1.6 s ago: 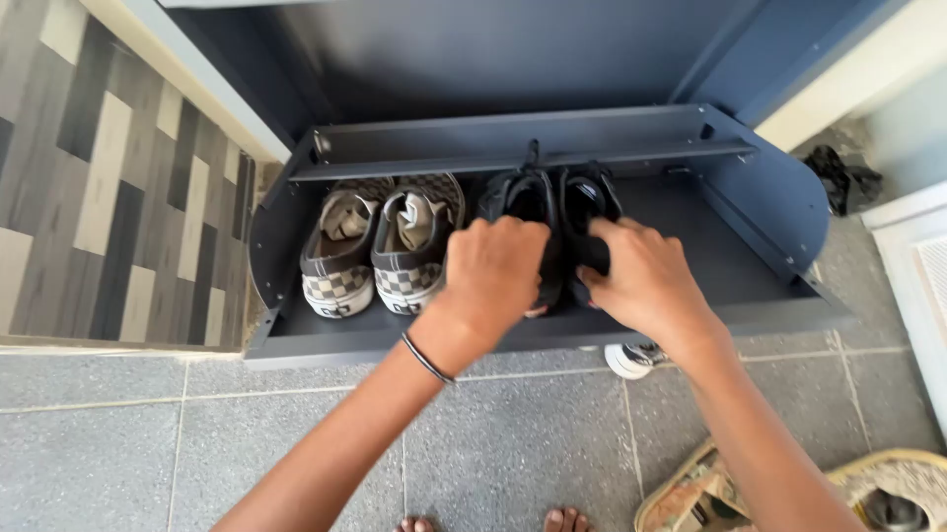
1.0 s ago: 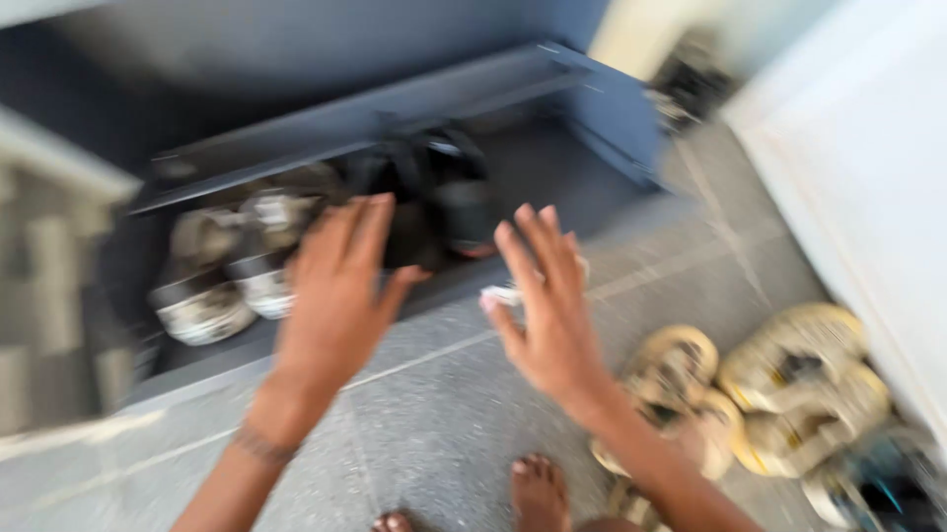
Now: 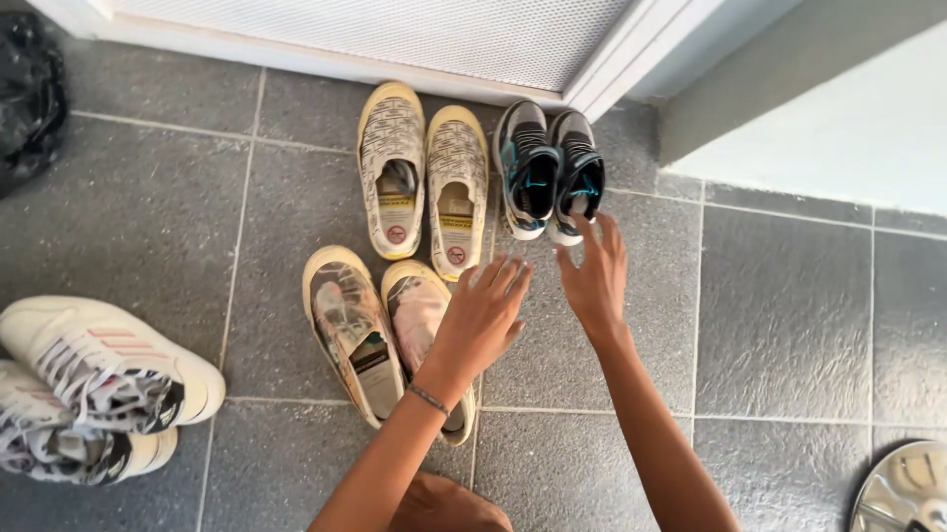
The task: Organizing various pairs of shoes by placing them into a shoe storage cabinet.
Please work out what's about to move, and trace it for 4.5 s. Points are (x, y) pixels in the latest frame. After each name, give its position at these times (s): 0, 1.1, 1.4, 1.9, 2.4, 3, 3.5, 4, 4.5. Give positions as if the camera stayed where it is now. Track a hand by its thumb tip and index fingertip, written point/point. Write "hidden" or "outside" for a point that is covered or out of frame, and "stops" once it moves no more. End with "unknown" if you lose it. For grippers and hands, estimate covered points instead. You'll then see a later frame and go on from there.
pair of blue, black and white sneakers: (549, 170) (398, 95) outside outside outside outside outside outside hidden
left hand: (519, 319)/(526, 263) outside outside outside outside outside unknown
right hand: (559, 249)/(577, 213) (365, 486)/(363, 470) outside outside outside outside outside unknown

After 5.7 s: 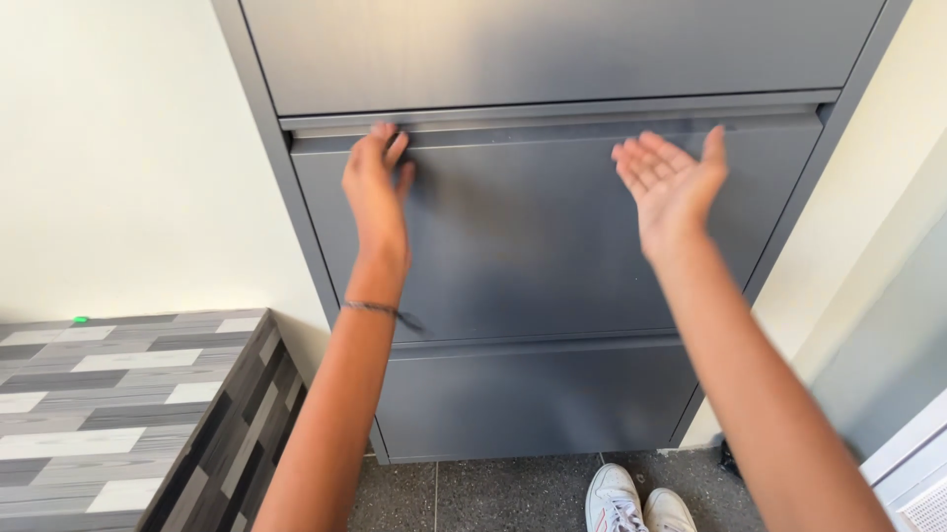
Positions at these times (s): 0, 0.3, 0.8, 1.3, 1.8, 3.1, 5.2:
cream patterned slip-on shoe: hidden hidden hidden hidden hidden outside (378, 456)
cream patterned slip-on shoe: hidden hidden hidden hidden hidden outside (701, 351)
gray tilt-out cabinet drawer: (547, 236) (553, 234) (563, 250) (575, 357) (507, 350) hidden (539, 348)
left hand: (377, 136)/(391, 131) (324, 128)/(383, 127) (280, 259)/(353, 236) (270, 494)/(353, 455) (349, 515)/(407, 506) outside (386, 421)/(392, 363)
right hand: (714, 131)/(643, 142) (752, 112)/(658, 125) (849, 235)/(730, 231) (869, 471)/(781, 405) (849, 473)/(803, 443) outside (720, 358)/(741, 360)

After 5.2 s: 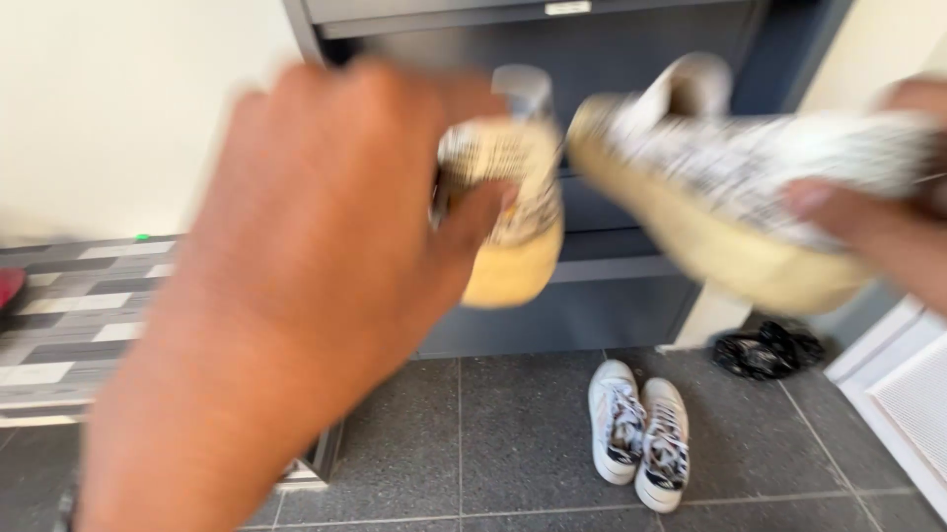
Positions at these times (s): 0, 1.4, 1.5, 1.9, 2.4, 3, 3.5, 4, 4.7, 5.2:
cream patterned slip-on shoe: (506, 199) (404, 245) stops
cream patterned slip-on shoe: (740, 199) (447, 232) stops
white Adidas sneaker: (617, 421) (617, 421) (617, 421) (617, 421) (666, 423) outside outside outside outside outside
white Adidas sneaker: (663, 443) (663, 443) (663, 443) (663, 443) (710, 460) outside outside outside outside outside
left hand: (499, 192)/(503, 143) (402, 222)/(376, 185) unknown
right hand: (760, 198)/(777, 204) (517, 235)/(551, 179) (618, 313)/(657, 269) (636, 500)/(664, 463) (701, 525)/(710, 509) outside outside outside outside outside

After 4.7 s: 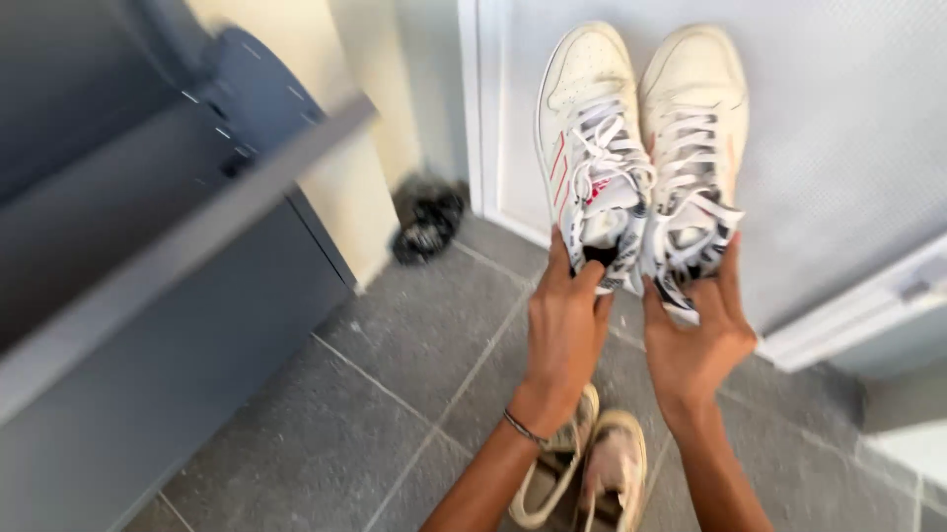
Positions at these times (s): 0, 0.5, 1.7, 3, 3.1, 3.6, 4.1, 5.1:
white Adidas sneaker: (595, 155) hidden outside outside outside outside hidden hidden
white Adidas sneaker: (692, 170) outside outside outside outside outside hidden hidden
gray tilt-out cabinet drawer: (148, 236) (148, 236) (148, 236) (148, 236) (148, 236) outside outside outside
left hand: (607, 290)/(598, 268) (310, 310)/(81, 242) unknown
right hand: (649, 287)/(675, 285) (538, 164)/(513, 99) outside outside outside outside unknown

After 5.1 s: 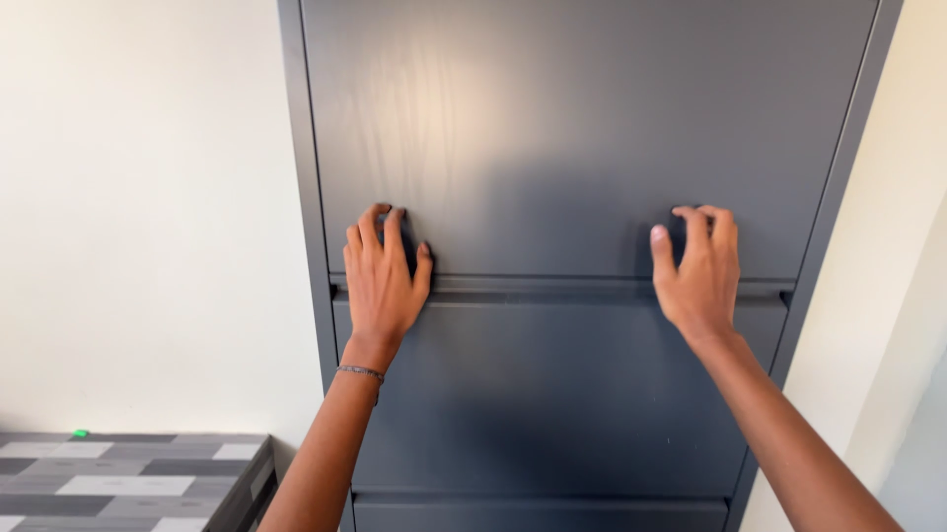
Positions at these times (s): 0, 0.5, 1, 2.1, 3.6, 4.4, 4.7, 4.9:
gray tilt-out cabinet drawer: (570, 140) (570, 140) (656, 101) (684, 102) (677, 250) stops
left hand: (422, 244)/(400, 209) outside/(423, 13) outside/(426, 27) (338, 35)/(409, 63) outside outside outside outside
right hand: (656, 231)/(676, 212) outside/(738, 24) outside/(783, 42) outside/(883, 101) unknown

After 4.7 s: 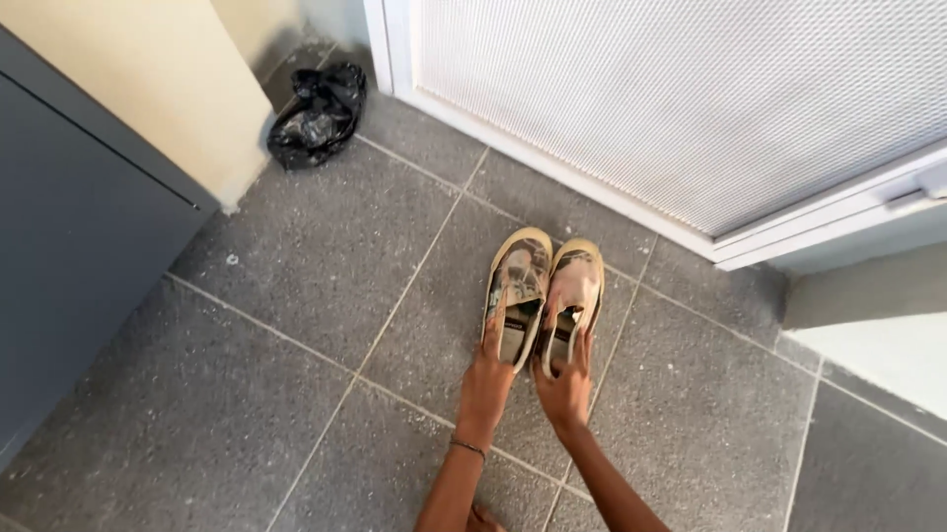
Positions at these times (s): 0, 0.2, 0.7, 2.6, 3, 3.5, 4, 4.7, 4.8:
camouflage slip-on shoe: (516, 296) (523, 287) (606, 221) hidden hidden hidden hidden hidden hidden
pinkish camouflage slip-on shoe: (571, 306) (581, 303) (743, 262) hidden hidden hidden hidden hidden hidden
left hand: (497, 372)/(494, 380) (503, 365)/(502, 369) (564, 343)/(565, 341) unknown
right hand: (538, 360)/(554, 379) (551, 353)/(561, 372) (633, 325)/(634, 338) unknown

